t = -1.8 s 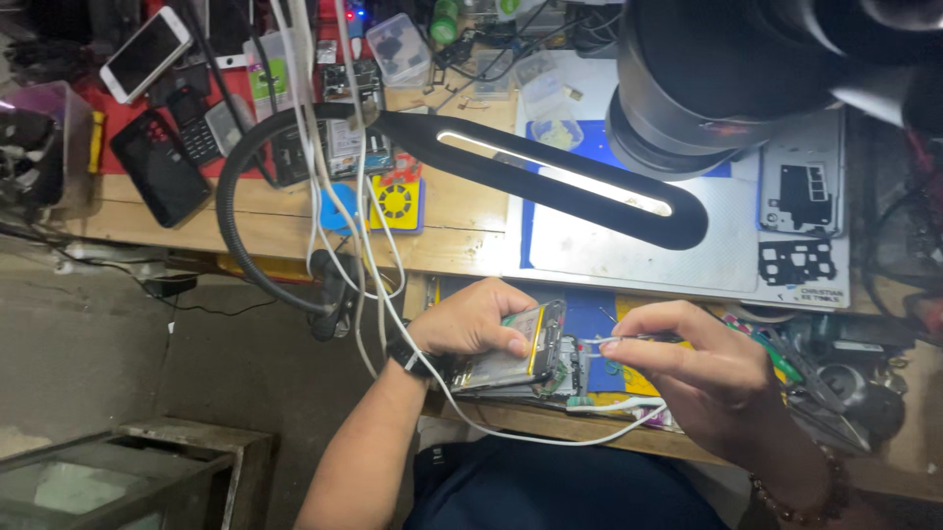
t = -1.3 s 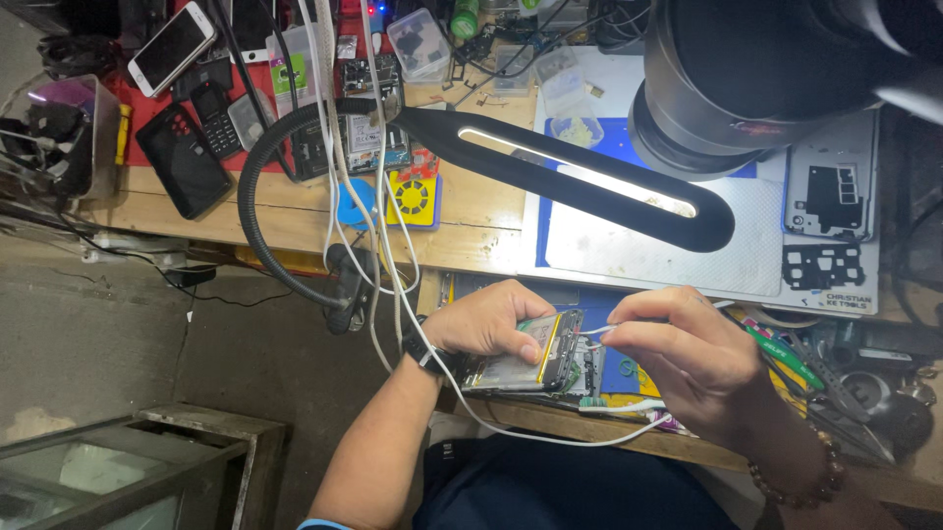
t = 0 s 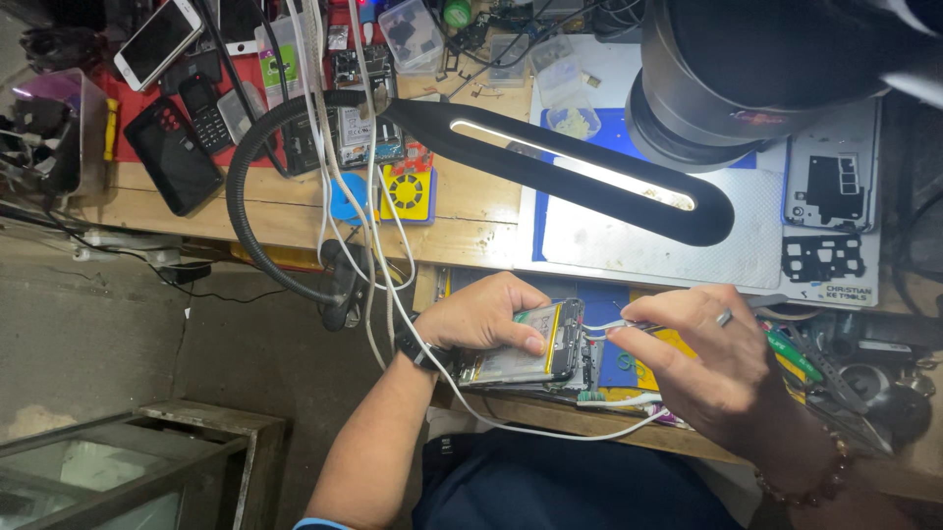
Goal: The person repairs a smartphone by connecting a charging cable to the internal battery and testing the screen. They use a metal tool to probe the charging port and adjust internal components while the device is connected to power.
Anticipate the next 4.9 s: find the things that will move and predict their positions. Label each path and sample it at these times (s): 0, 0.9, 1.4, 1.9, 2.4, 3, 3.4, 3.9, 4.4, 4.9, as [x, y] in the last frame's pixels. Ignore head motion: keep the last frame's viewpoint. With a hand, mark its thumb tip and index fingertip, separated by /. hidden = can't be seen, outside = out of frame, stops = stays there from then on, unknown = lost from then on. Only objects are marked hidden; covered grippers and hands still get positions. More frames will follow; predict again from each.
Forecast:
curved metal tweezers: [637, 327] [639, 325] [633, 323] [636, 327] [636, 317] [637, 318] [651, 326] [653, 333] [652, 324] [716, 315]
right hand: [645, 357]/[620, 331] [656, 356]/[624, 329] [624, 357]/[608, 334] [635, 355]/[613, 334] [615, 352]/[605, 331] [618, 349]/[605, 337] [628, 356]/[613, 336] [629, 373]/[615, 343] [630, 362]/[614, 340] [709, 338]/[696, 323]

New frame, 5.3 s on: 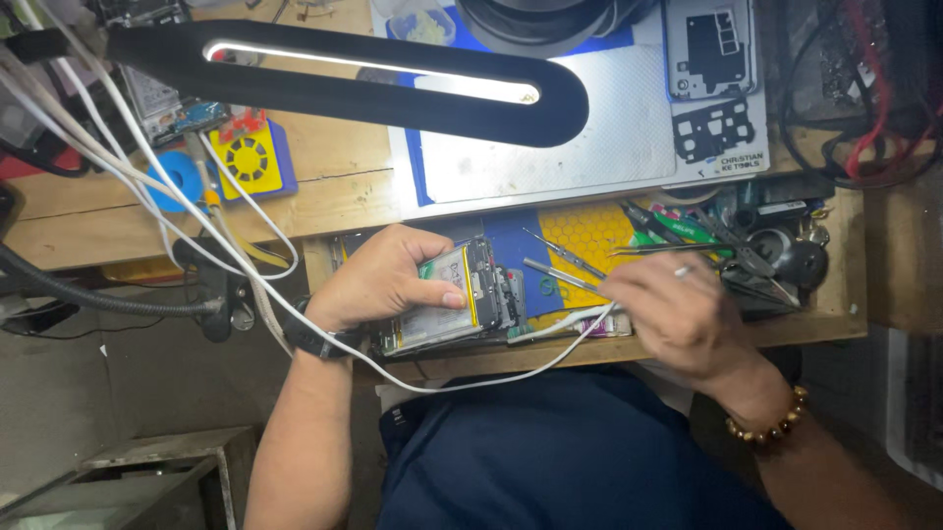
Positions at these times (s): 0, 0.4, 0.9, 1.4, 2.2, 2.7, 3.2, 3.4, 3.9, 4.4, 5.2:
opened smartphone with exposed battery: [439, 299] [440, 318] [437, 321] [430, 322] [435, 312] [447, 307] [428, 311] [420, 319] [415, 312] [430, 302] [442, 304]
white and teal toothbrush: [575, 319] [574, 342] [574, 308] [570, 283] [628, 226] [673, 304] stops
white charging cable: [405, 386] [405, 386] [405, 386] [405, 386] [405, 386] [401, 405] [402, 427] [397, 442] [389, 428] [401, 426] [411, 437]
left hand: [461, 302]/[460, 285] [466, 321]/[469, 299] [463, 324]/[469, 302] [459, 326]/[468, 305] [465, 305]/[465, 289] [472, 308]/[455, 294] [450, 315]/[437, 299] [444, 323]/[430, 303] [437, 321]/[422, 296] [451, 315]/[424, 293] [465, 318]/[422, 297]
right hand: [622, 285]/[612, 280] [577, 344]/[573, 326] [565, 319]/[536, 293] [578, 304]/[540, 281] [630, 249]/[603, 219] [661, 310]/[651, 297] [599, 320]/[601, 305] [547, 306]/[540, 286] [504, 298]/[494, 276] [513, 276]/[513, 271] [526, 279]/[524, 276]

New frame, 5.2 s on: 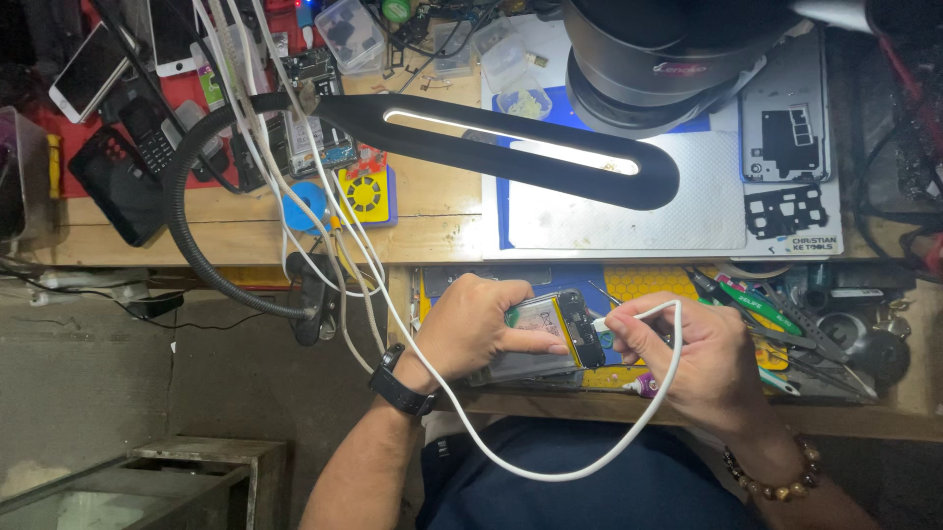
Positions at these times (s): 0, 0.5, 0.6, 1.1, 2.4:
opened smartphone with exposed battery: [539, 334] [534, 337] [537, 337] [548, 350] [514, 345]
white charging cable: [494, 458] [492, 416] [494, 414] [481, 417] [443, 415]
left hand: [563, 350]/[519, 326] [555, 353]/[514, 325] [554, 356]/[512, 327] [559, 373]/[507, 335] [510, 361]/[499, 363]
right hand: [622, 323]/[618, 320] [605, 366]/[595, 312] [608, 367]/[597, 317] [611, 391]/[578, 356] [558, 343]/[526, 332]

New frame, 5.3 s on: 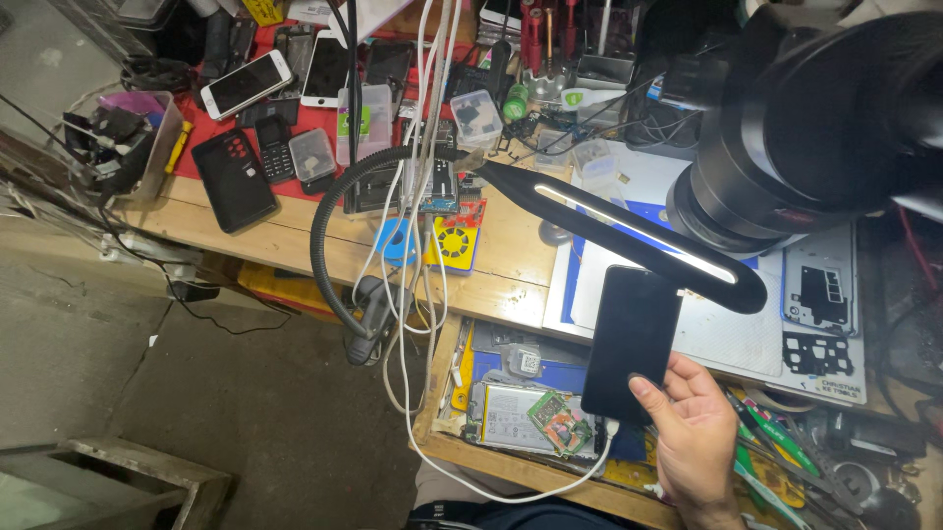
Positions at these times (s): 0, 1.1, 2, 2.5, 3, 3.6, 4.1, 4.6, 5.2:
opened smartphone with exposed battery: [631, 344] [622, 348] [611, 382] [623, 376] [634, 381] [635, 373] [634, 371] [627, 366] [621, 359]
white charging cable: [449, 477] [437, 458] [443, 458] [443, 456] [442, 462] [446, 464] [431, 466] stops
left hand: outside/[601, 525] [651, 387]/[608, 320] [591, 375]/[634, 348] [606, 373]/[644, 350] [639, 395]/[641, 340] [666, 397]/[628, 326] [679, 406]/[629, 326] [669, 396]/[614, 323] [662, 391]/[607, 317]
right hand: [640, 385]/[652, 351] [631, 400]/[646, 363] [652, 381]/[648, 349] [646, 369]/[644, 333] [653, 364]/[648, 336] [675, 383]/[659, 362] [678, 390]/[660, 382] [673, 381]/[655, 377] [663, 377]/[652, 379]

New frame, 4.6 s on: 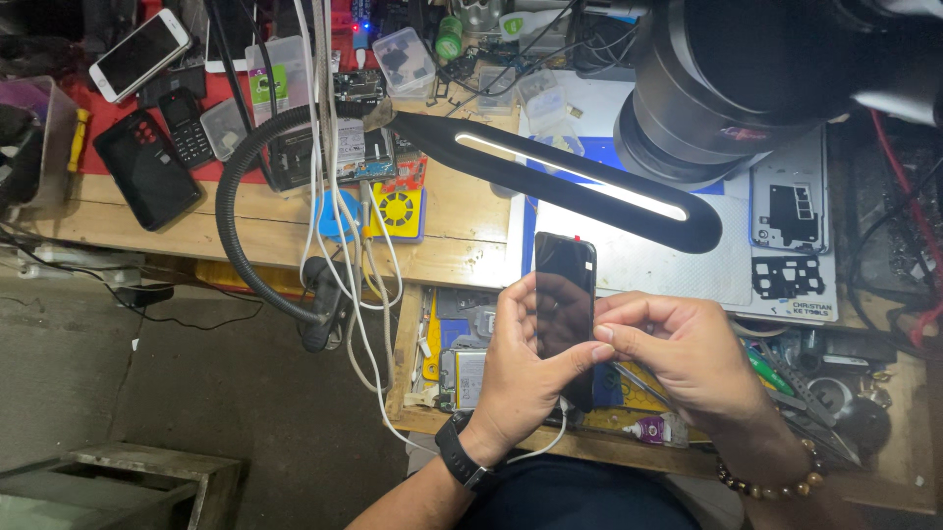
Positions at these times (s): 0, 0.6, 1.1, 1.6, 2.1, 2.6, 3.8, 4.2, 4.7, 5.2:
opened smartphone with exposed battery: [564, 321] [559, 314] [555, 306] [557, 310] [562, 302] [564, 301] [569, 305] [564, 302] [561, 306] [578, 307]
left hand: [603, 349]/[549, 278] [597, 344]/[543, 271] [585, 341]/[533, 271] [585, 344]/[531, 272] [590, 337]/[535, 266] [592, 336]/[535, 266] [603, 338]/[544, 266] [598, 337]/[537, 266] [594, 337]/[529, 267] [518, 297]/[542, 269]
right hand: [613, 329]/[596, 328] [605, 327]/[595, 329] [605, 320]/[590, 316] [610, 321]/[594, 312] [614, 319]/[601, 314] [617, 318]/[604, 312] [617, 320]/[605, 317] [614, 319]/[601, 313] [629, 305]/[601, 305] [647, 294]/[602, 291]

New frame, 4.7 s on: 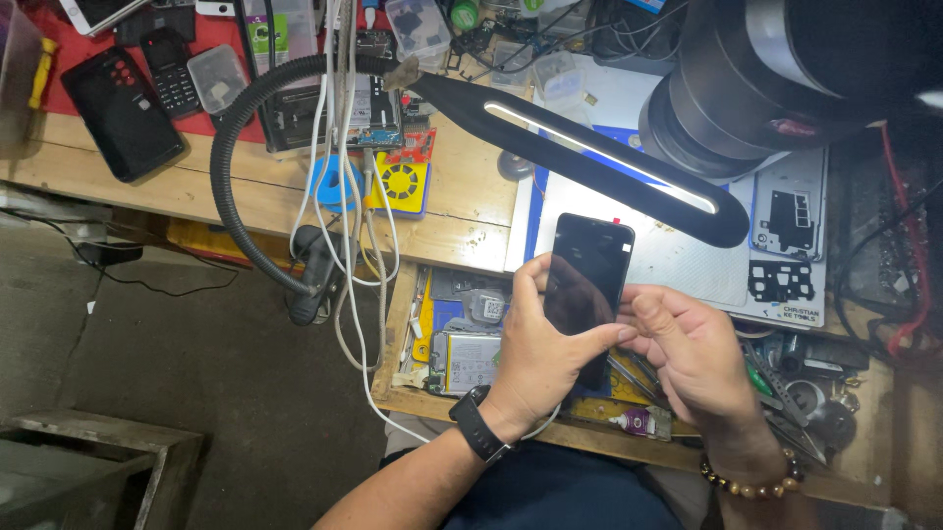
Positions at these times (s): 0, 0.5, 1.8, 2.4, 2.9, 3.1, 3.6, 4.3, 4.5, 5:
opened smartphone with exposed battery: [585, 297] [604, 299] [604, 309] [600, 303] [604, 307] [597, 312] [562, 314] [546, 313] [551, 311] [534, 300]
white charging cable: [392, 423] [401, 424] [401, 411] [385, 416] [385, 416] [385, 417] [405, 421] [404, 416] stops
left hand: [624, 329]/[558, 257] [556, 285]/[573, 260] [528, 268]/[566, 259] [537, 281]/[569, 258] [597, 342]/[569, 273] [613, 345]/[572, 275] [556, 316]/[576, 287] [526, 323]/[561, 278] [533, 319]/[564, 273] [512, 308]/[553, 264]
right hand: [649, 301]/[618, 299] [668, 291]/[622, 285] [679, 288]/[621, 292] [626, 325]/[616, 289] [620, 335]/[622, 292] [615, 348]/[617, 299] [611, 396]/[609, 352] [579, 411]/[582, 396] [589, 404]/[592, 396] [605, 395]/[611, 379]

